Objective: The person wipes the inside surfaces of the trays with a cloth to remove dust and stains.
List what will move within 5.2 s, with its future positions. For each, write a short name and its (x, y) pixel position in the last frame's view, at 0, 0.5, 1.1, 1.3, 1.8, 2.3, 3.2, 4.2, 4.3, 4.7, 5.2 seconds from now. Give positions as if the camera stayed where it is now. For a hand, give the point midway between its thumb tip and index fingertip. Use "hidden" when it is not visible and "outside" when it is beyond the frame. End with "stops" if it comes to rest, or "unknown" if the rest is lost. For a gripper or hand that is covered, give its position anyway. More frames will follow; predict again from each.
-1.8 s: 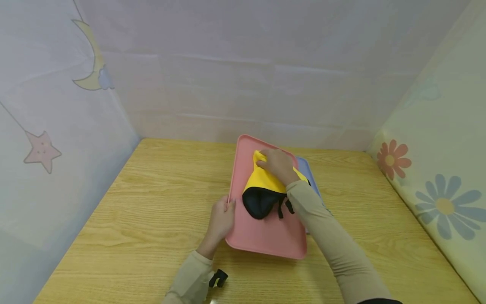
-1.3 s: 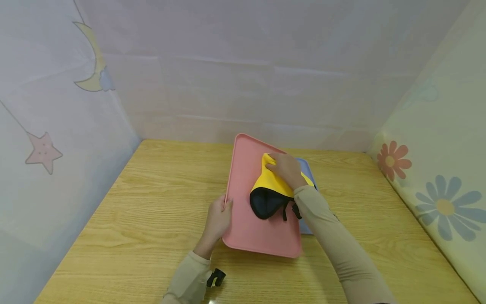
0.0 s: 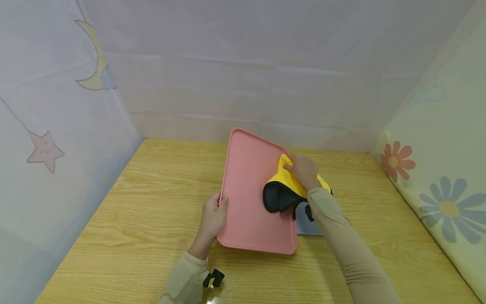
pink tray: (258, 193) (259, 194) (262, 196) (263, 197) (266, 199) (266, 200) (261, 195) (255, 189) stops
yellow and black cloth: (288, 184) (284, 185) (272, 189) (264, 189) (253, 187) (253, 187) (267, 190) (284, 194) (281, 195) (275, 198) (257, 196)
left hand: (233, 198) (236, 199) (239, 201) (241, 202) (244, 203) (244, 203) (238, 201) (232, 196) (232, 196) (233, 196) (236, 194)
right hand: (291, 161) (291, 160) (273, 163) (266, 161) (252, 160) (248, 161) (267, 163) (285, 171) (283, 172) (276, 175) (256, 168)

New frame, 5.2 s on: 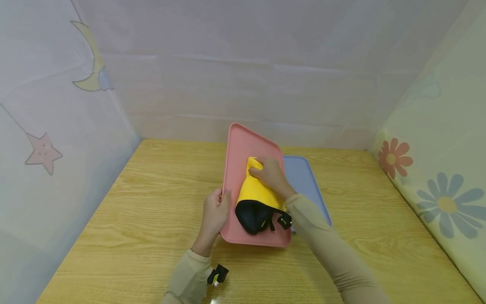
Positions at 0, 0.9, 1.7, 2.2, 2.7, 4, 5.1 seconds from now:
pink tray: (257, 187) (259, 189) (255, 186) (248, 183) (247, 182) (251, 181) (248, 177)
yellow and black cloth: (257, 195) (247, 200) (258, 199) (274, 201) (275, 201) (244, 207) (257, 205)
left hand: (236, 193) (233, 195) (227, 195) (225, 192) (224, 190) (229, 189) (221, 189)
right hand: (255, 167) (233, 171) (255, 172) (274, 177) (275, 179) (229, 178) (250, 175)

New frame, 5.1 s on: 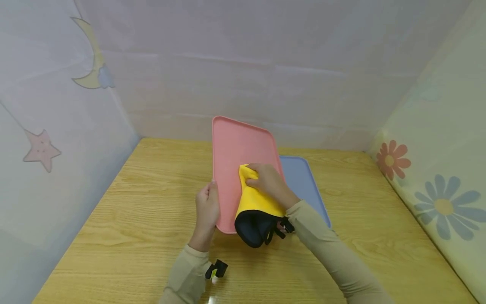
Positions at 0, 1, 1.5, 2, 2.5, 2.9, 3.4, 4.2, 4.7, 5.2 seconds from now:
pink tray: (248, 177) (243, 174) (244, 174) (244, 174) (245, 174) (245, 172) (245, 171) (239, 169) stops
yellow and black cloth: (257, 205) (274, 201) (263, 206) (252, 210) (241, 216) (238, 219) (245, 216) (271, 210) (272, 210) (260, 215)
right hand: (250, 175) (273, 178) (256, 179) (242, 181) (227, 186) (223, 190) (233, 185) (269, 183) (270, 182) (254, 184)

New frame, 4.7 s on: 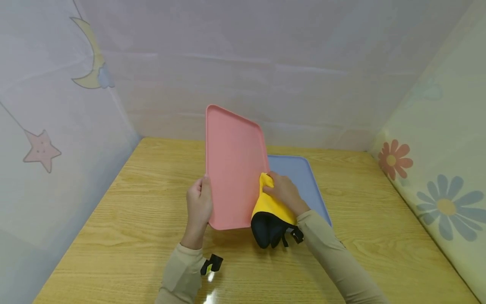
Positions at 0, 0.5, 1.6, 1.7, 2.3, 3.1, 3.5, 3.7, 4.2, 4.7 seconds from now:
pink tray: (237, 169) (240, 169) (245, 170) (245, 171) (247, 168) (239, 164) (235, 163) stops
yellow and black cloth: (272, 210) (259, 215) (240, 226) (240, 227) (241, 229) (254, 226) (268, 226) (270, 226) stops
left hand: (214, 183) (218, 183) (223, 183) (222, 184) (220, 182) (213, 177) (210, 176) stops
right hand: (270, 182) (254, 184) (226, 196) (225, 200) (227, 205) (242, 200) (257, 199) (262, 200) (269, 199) (269, 199)

